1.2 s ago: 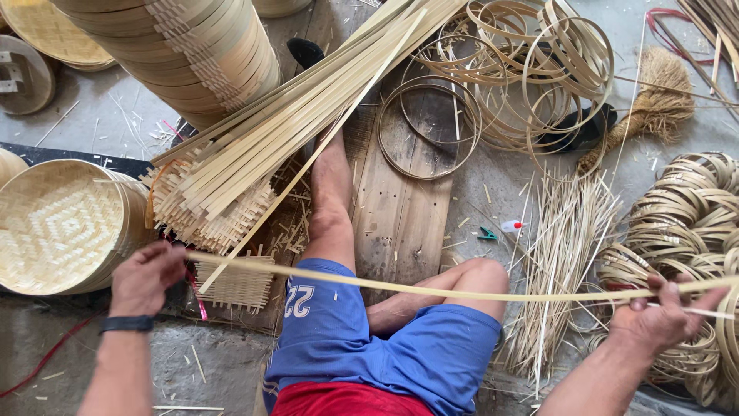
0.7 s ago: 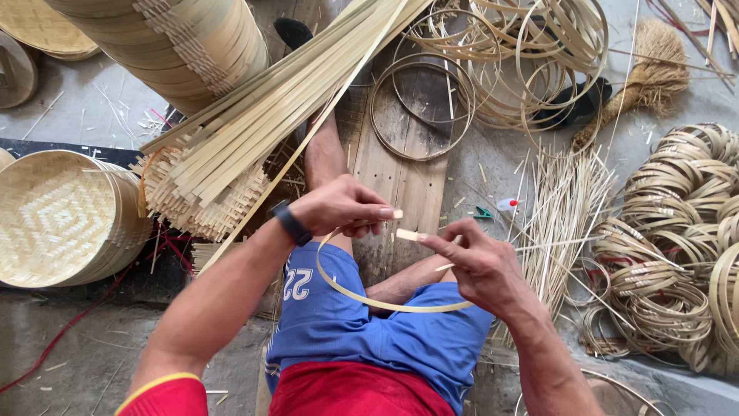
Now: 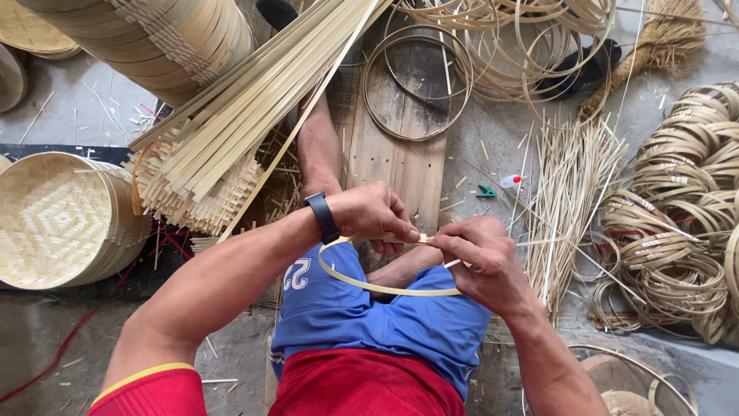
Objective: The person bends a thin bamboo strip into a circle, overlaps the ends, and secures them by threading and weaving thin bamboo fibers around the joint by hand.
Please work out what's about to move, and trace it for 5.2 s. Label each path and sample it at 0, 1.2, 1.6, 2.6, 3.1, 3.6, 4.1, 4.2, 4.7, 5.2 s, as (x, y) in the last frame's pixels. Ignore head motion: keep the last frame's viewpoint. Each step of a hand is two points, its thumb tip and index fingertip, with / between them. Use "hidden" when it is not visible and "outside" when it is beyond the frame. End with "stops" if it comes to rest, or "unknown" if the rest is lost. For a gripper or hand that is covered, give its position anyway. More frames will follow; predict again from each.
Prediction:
flat bamboo strip for a hoop: (387, 289) (421, 287) (474, 130) (451, 128) (490, 185) (418, 162) (519, 234) (521, 229) (451, 151) (526, 229)
thin bamboo binding fiber: (527, 244) (554, 250) (536, 297) hidden hidden (401, 170) (437, 213) (430, 209) (397, 203) (366, 197)
left hand: (417, 237)/(407, 240) (394, 218)/(408, 232) (330, 174)/(347, 181) (383, 213)/(394, 214) (401, 238)/(408, 241) (393, 226)/(396, 229) (417, 262)/(417, 275) (416, 261)/(421, 270) (397, 234)/(404, 226) (419, 272)/(412, 281)
right hand: (451, 255)/(435, 239) (505, 217)/(501, 219) (478, 216)/(470, 214) (406, 219)/(407, 220) (406, 201)/(410, 200) (397, 213)/(399, 211) (398, 199)/(395, 209) (393, 197)/(387, 206) (398, 245)/(392, 238) (390, 201)/(383, 210)

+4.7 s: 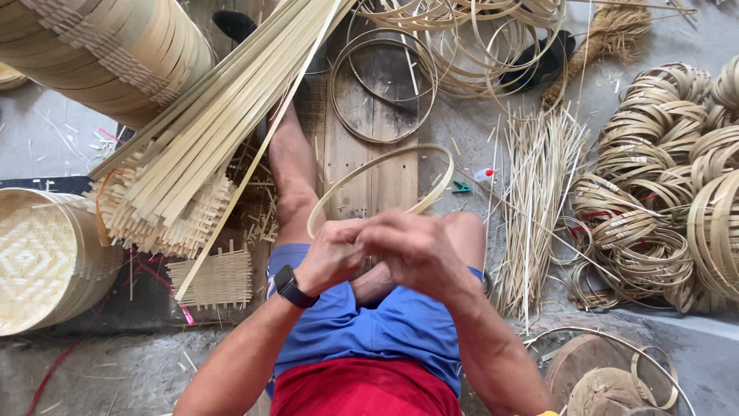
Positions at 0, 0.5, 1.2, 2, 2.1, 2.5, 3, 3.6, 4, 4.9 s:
flat bamboo strip for a hoop: (421, 148) (500, 218) (460, 159) (401, 156) (396, 156) (399, 265) (398, 265) (272, 255) (330, 268) (350, 172)
thin bamboo binding fiber: (374, 203) (342, 200) (446, 195) (382, 204) (361, 215) hidden hidden hidden (316, 173) (301, 173)
left hand: (376, 234)/(382, 226) (401, 271)/(395, 280) (362, 244)/(372, 252) (328, 228)/(325, 209) (320, 234)/(314, 216) (311, 238)/(318, 238) (332, 205)/(337, 203) (345, 206)/(352, 206) (351, 201)/(347, 218) (301, 199)/(301, 183)
right hand: (376, 246)/(370, 239) (366, 202)/(360, 212) (390, 224)/(383, 226) (339, 227)/(332, 223) (325, 225)/(314, 226) (324, 230)/(323, 226) (352, 213)/(353, 203) (358, 211)/(362, 210) (360, 216)/(365, 212) (324, 187)/(320, 207)

